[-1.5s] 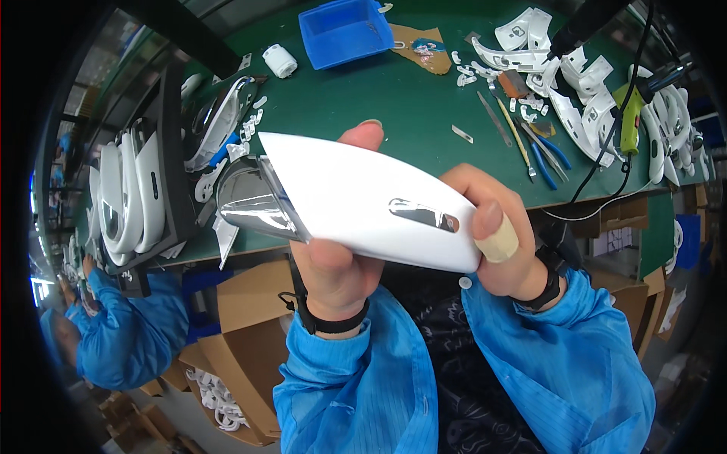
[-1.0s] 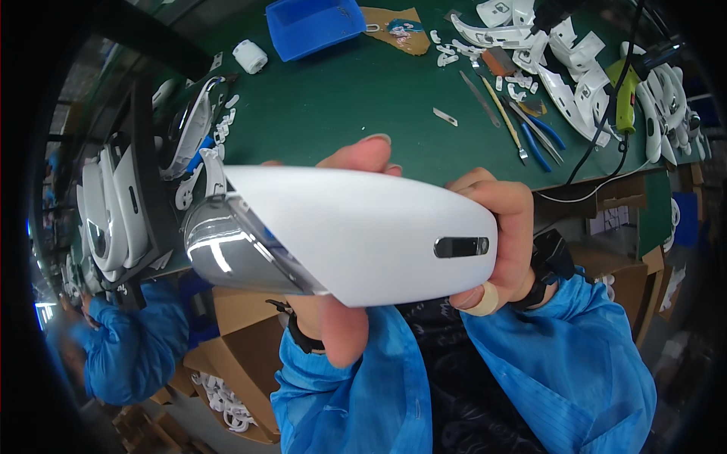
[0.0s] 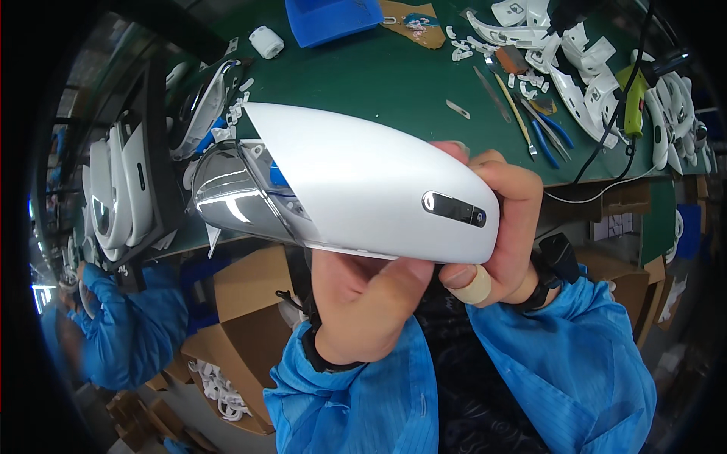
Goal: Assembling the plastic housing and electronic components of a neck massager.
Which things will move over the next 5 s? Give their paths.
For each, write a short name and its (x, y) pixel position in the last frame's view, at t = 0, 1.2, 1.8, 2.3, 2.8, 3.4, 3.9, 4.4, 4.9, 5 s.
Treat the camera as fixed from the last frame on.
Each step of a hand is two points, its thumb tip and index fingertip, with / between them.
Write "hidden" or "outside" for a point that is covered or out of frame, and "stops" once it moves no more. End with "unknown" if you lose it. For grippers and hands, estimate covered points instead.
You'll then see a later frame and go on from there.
white U-shaped neck massager: (358, 187) (333, 173) (336, 171) (335, 167) (317, 176) (307, 199) (312, 235) (314, 238) (310, 244) (312, 245)
left hand: (437, 253)/(382, 129) (213, 163)/(269, 91) (214, 154)/(272, 83) (213, 163)/(266, 81) (190, 152)/(253, 95) (175, 194)/(266, 96) (224, 222)/(267, 149) (230, 235)/(255, 153) (240, 257)/(261, 168) (238, 249)/(264, 170)
right hand: (424, 287)/(468, 168) (428, 252)/(450, 146) (449, 159)/(438, 196) (459, 134)/(443, 189) (443, 155)/(433, 198) (372, 293)/(408, 231) (362, 295)/(403, 249) (368, 311)/(423, 255) (368, 305)/(403, 264) (369, 303)/(406, 264)

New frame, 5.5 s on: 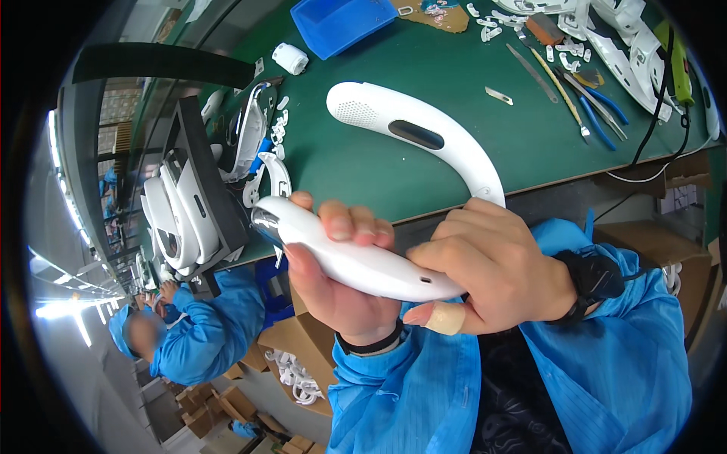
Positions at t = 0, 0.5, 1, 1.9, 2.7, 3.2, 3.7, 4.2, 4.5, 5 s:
white U-shaped neck massager: (352, 259) (374, 225) (394, 231) (390, 212) (315, 305) (320, 316) (315, 322) (345, 297) (352, 288) (392, 306)
left hand: (266, 259)/(295, 195) (227, 191)/(266, 145) (274, 182)/(293, 152) (299, 301)/(236, 160) (280, 379)/(287, 297) (331, 411)/(316, 318) (349, 406)/(333, 331) (278, 389)/(260, 309) (252, 377)/(254, 295) (216, 378)/(179, 285)
right hand: (409, 311)/(437, 265) (449, 275)/(442, 219) (452, 271)/(460, 222) (521, 325)/(446, 142) (389, 310)/(382, 231) (391, 323)/(371, 237) (402, 320)/(393, 281) (408, 320)/(392, 235) (424, 328)/(396, 227) (448, 222)/(440, 275)

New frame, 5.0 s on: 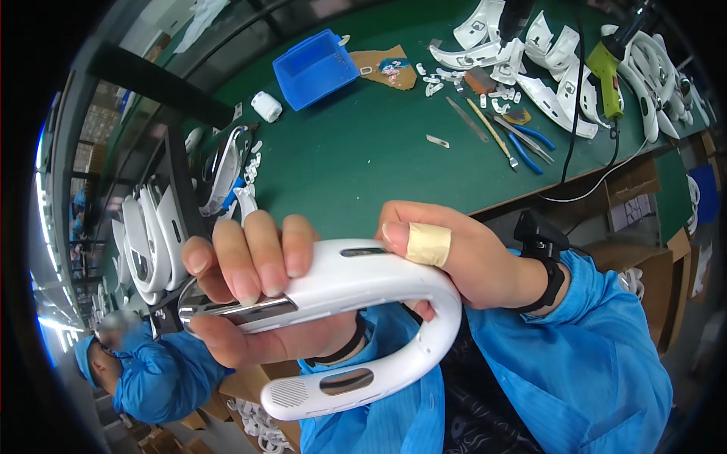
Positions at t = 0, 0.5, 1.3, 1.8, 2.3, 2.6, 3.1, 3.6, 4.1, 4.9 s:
white U-shaped neck massager: (346, 276) (347, 279) (330, 283) (343, 281) (333, 287) (332, 292) (308, 257) (316, 211) (347, 128) (345, 199)
left hand: (194, 346)/(184, 246) (213, 304)/(224, 247) (211, 285)/(227, 233) (206, 298)/(221, 241) (213, 311)/(219, 250) (215, 322)/(217, 256) (174, 289)/(173, 232) (175, 313)/(170, 178) (399, 279)/(373, 196) (239, 238)/(307, 228)
right hand: (385, 219)/(385, 266) (378, 223)/(385, 267) (397, 222)/(392, 261) (379, 300)/(361, 234) (369, 305)/(356, 232) (365, 307)/(358, 238) (366, 312)/(356, 211) (380, 239)/(368, 167) (383, 171)/(382, 78) (449, 244)/(390, 138)

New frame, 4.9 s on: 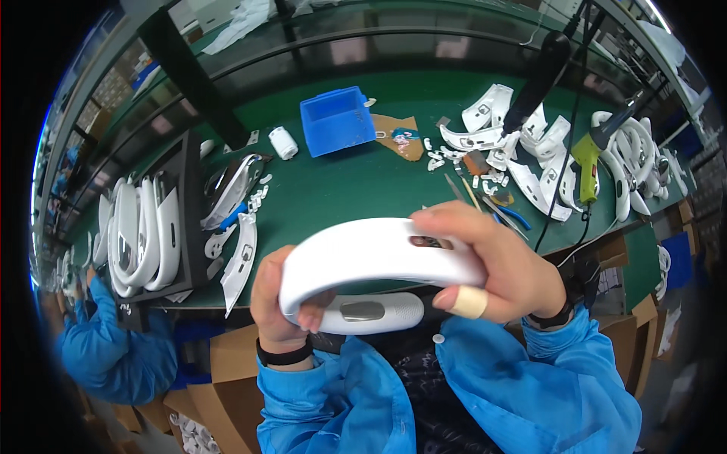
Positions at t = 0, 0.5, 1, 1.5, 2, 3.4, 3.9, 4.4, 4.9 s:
white U-shaped neck massager: (369, 250) (367, 248) (352, 226) (384, 128) (385, 126) (317, 259) (312, 264) (345, 150) (320, 213)
left hand: (260, 260)/(322, 267) (261, 254)/(317, 267) (262, 222)/(312, 231) outside outside (274, 241)/(295, 204) (260, 249)/(285, 204) (258, 267)/(270, 213) (321, 286)/(255, 240)
right hand: (446, 297)/(421, 212) (441, 301)/(414, 238) (443, 291)/(422, 223) (487, 202)/(475, 148) (479, 197)/(470, 150) (374, 341)/(385, 216) (370, 349)/(374, 243) (431, 236)/(424, 173) (422, 241)/(378, 227)

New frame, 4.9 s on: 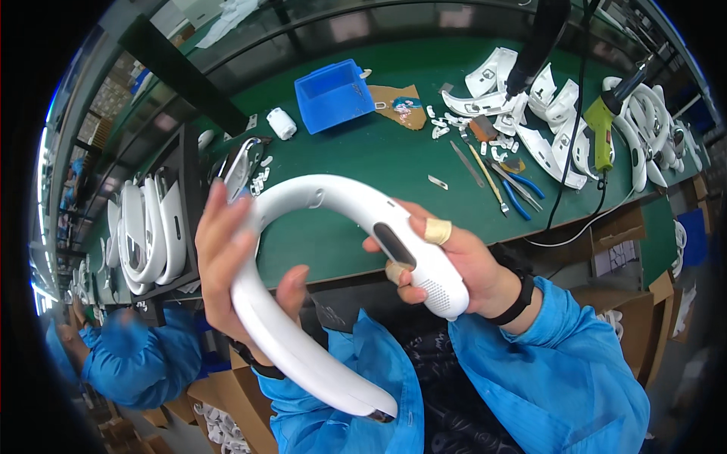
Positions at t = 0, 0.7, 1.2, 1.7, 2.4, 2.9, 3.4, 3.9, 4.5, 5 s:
white U-shaped neck massager: (307, 193) (214, 280) (201, 329) (236, 289) (391, 195) (406, 171) (405, 176) (403, 176) (396, 166) (401, 185)
left hand: (307, 271)/(236, 228) (139, 320)/(142, 306) (139, 373)/(147, 368) (163, 302)/(170, 302) (399, 146)/(388, 93) (173, 85)/(183, 87) (359, 108)/(347, 107) (344, 109)/(337, 109) (353, 115)/(354, 114) (402, 156)/(398, 145)
right hand: (421, 215)/(376, 203) (389, 257)/(379, 222) (333, 370)/(305, 341) (454, 266)/(456, 230) (423, 276)/(418, 241) (432, 253)/(428, 229) (429, 256)/(430, 234) (424, 257)/(424, 238) (434, 252)/(427, 224) (453, 245)/(443, 208)

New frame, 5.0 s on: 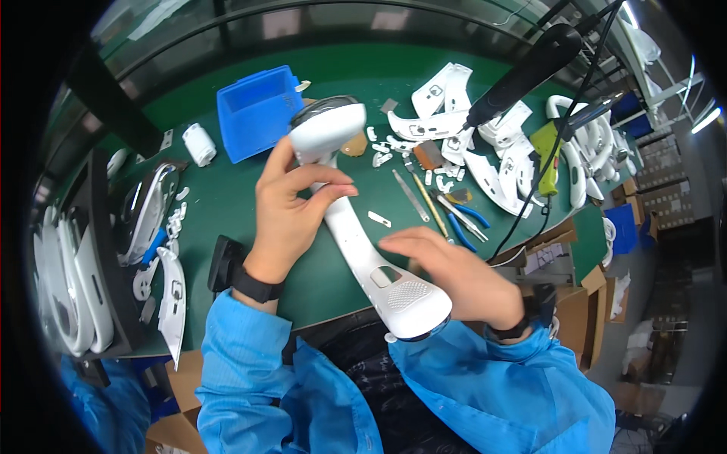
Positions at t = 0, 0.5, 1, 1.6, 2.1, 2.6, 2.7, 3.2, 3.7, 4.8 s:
white U-shaped neck massager: (346, 227) (346, 233) (339, 227) (333, 234) (335, 235) (334, 236) (334, 237) (335, 239) (333, 226) (332, 226)
black electric screwdriver: (526, 74) (526, 74) (502, 84) (430, 165) (404, 180) (401, 185) (400, 191) (391, 188) (430, 151) (434, 146)
left hand: (348, 192)/(344, 179) (340, 192)/(341, 178) (340, 181)/(335, 163) (344, 176)/(336, 162) (346, 176)/(339, 160) (343, 175)/(338, 157) (343, 174)/(338, 157) (344, 172)/(341, 157) (338, 171)/(344, 160) (349, 197)/(344, 171)
right hand: (408, 292)/(398, 257) (555, 103)/(556, 85) (640, 107)/(479, 20) (579, 169)/(388, 94) (537, 242)/(374, 138) (489, 259)/(370, 168) (480, 270)/(368, 178) (492, 249)/(365, 177) (590, 207)/(412, 94) (598, 226)/(408, 65)

